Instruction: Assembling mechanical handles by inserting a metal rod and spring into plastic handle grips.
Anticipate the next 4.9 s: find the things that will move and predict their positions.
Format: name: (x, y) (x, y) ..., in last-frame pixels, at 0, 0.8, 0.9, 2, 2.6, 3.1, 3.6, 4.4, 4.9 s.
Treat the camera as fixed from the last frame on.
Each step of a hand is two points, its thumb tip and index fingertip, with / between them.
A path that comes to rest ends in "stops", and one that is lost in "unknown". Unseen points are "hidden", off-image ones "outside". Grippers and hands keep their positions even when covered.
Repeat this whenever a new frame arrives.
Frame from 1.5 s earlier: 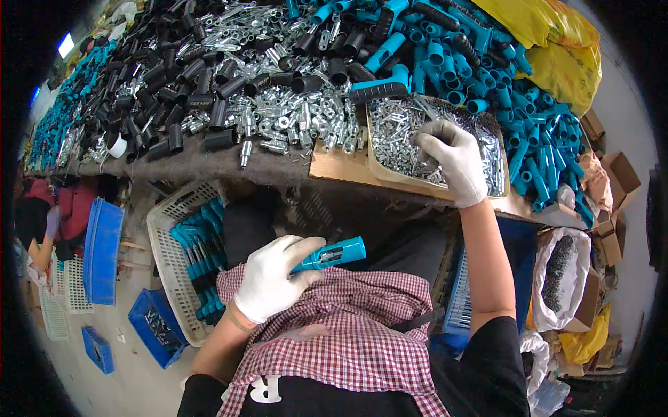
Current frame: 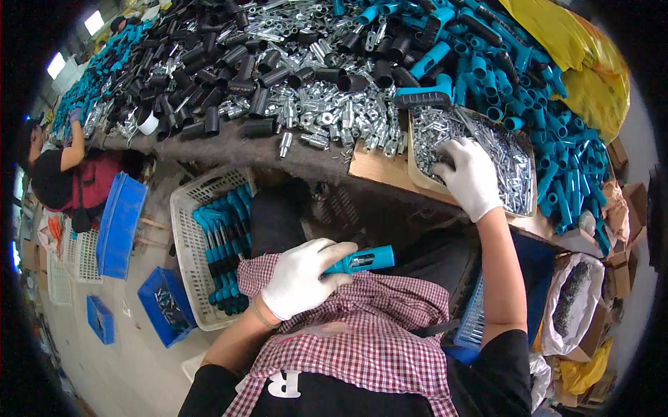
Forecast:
teal plastic handle tube with metal rod: hidden (365, 263) (364, 262) (364, 269) (368, 254) (359, 246) (342, 213) (269, 202) (275, 204)
black plastic sleeve: (301, 77) (301, 77) (301, 77) (301, 77) (301, 77) (301, 77) (301, 77) (300, 76) (309, 134)
small metal locking piece: hidden (449, 151) (457, 146) (370, 264) (371, 253) (362, 245) hidden hidden hidden
small metal pin: hidden hidden hidden hidden hidden (471, 163) (345, 227) hidden hidden
right hand: (439, 163)/(444, 156) (452, 150)/(452, 147) (458, 148)/(458, 143) (379, 274)/(378, 253) (434, 164)/(440, 160) (457, 155)/(461, 153) (345, 233)/(354, 229) (311, 81)/(300, 78) (318, 149)/(296, 113)

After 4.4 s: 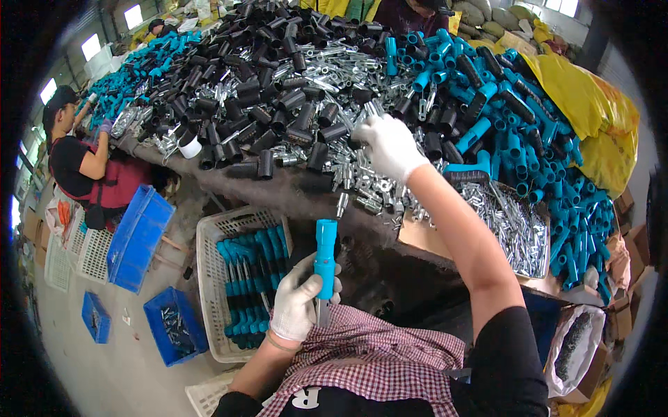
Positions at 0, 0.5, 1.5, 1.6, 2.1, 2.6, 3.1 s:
teal plastic handle tube with metal rod: (326, 259) (332, 262) (413, 320) (410, 320) (419, 310) (413, 300) (399, 296)
black plastic sleeve: (358, 138) (372, 202) (429, 297) (425, 300) (426, 307) (422, 297) (405, 292)
dark coil spring: hidden hidden hidden hidden hidden (453, 285) (426, 274)
left hand: (319, 275)/(326, 256) (327, 276)/(331, 257) (416, 317)/(418, 307) (423, 315)/(414, 295) (435, 328)/(413, 293) (429, 317)/(412, 279) (410, 321)/(392, 273)
right hand: (369, 145)/(358, 140) (378, 217)/(362, 180) (432, 301)/(438, 271) (424, 303)/(434, 276) (529, 224)/(533, 219) (459, 290)/(456, 281) (475, 190)/(477, 172)

